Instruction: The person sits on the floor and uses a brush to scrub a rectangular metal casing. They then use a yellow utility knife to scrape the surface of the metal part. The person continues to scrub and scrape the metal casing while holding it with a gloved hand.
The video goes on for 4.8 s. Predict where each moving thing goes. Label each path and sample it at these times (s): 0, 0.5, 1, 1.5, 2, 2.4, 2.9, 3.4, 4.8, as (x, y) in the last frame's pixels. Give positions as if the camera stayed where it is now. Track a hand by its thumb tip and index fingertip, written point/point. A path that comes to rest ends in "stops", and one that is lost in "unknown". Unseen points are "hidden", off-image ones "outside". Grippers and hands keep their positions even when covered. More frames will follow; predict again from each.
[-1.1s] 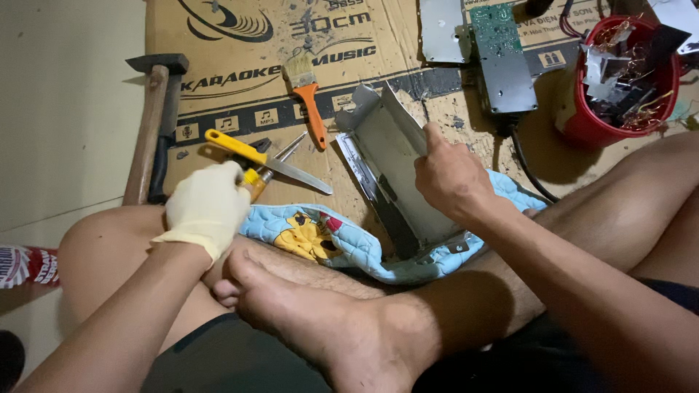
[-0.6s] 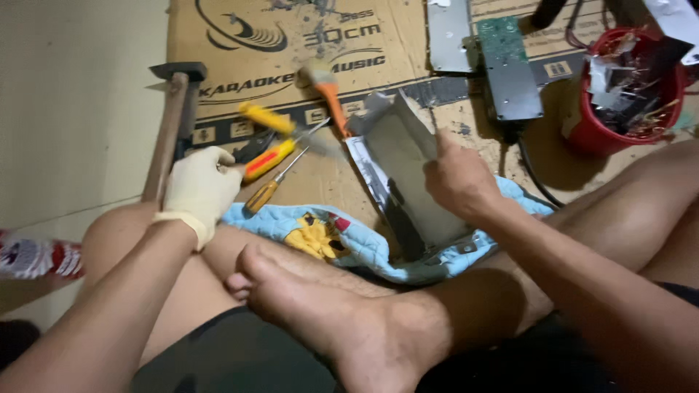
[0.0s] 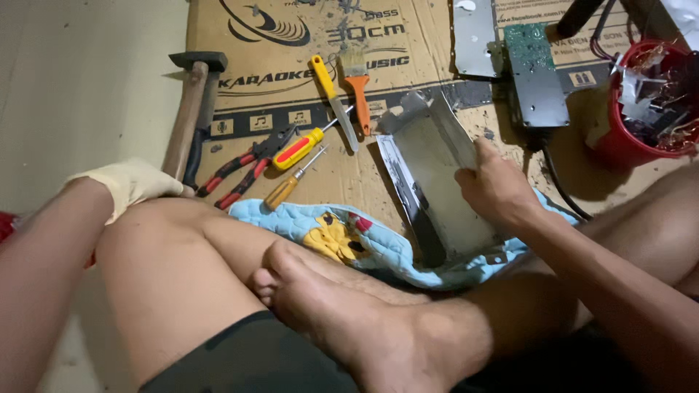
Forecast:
yellow utility knife: hidden hidden hidden hidden hidden (153, 147) (194, 115) (299, 187) (293, 176)
wooden-handled hammer: (189, 111) (189, 111) (199, 120) (206, 116) (210, 122) (215, 115) stops
left hand: (200, 194)/(170, 197) (153, 198)/(145, 198) (160, 199)/(132, 205) (181, 186)/(159, 192) (191, 177)/(173, 187) (146, 92)/(134, 93) (137, 98)/(126, 91) (277, 181)/(262, 173) (387, 153)/(354, 167)
right hand: (469, 175)/(474, 170) (465, 173)/(472, 160) (451, 173)/(466, 145) (457, 172)/(468, 151) (457, 173)/(467, 152) (463, 172)/(468, 167) (464, 175)/(473, 165) (459, 170)/(459, 162) (466, 176)/(460, 166)

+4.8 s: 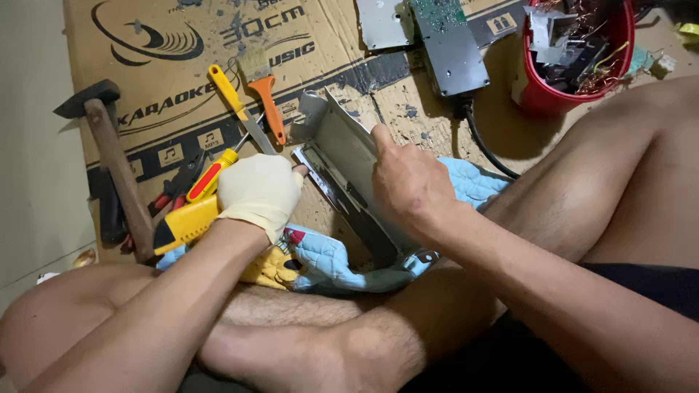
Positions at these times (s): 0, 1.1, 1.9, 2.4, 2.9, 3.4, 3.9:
yellow utility knife: (213, 213) (218, 220) (205, 213) (210, 220) (216, 226) (207, 201) (203, 200)
left hand: (307, 162)/(281, 182) (305, 169)/(281, 187) (304, 166)/(282, 181) (302, 170)/(285, 191) (310, 172)/(292, 193) (294, 157)/(274, 173) (290, 154)/(276, 172)

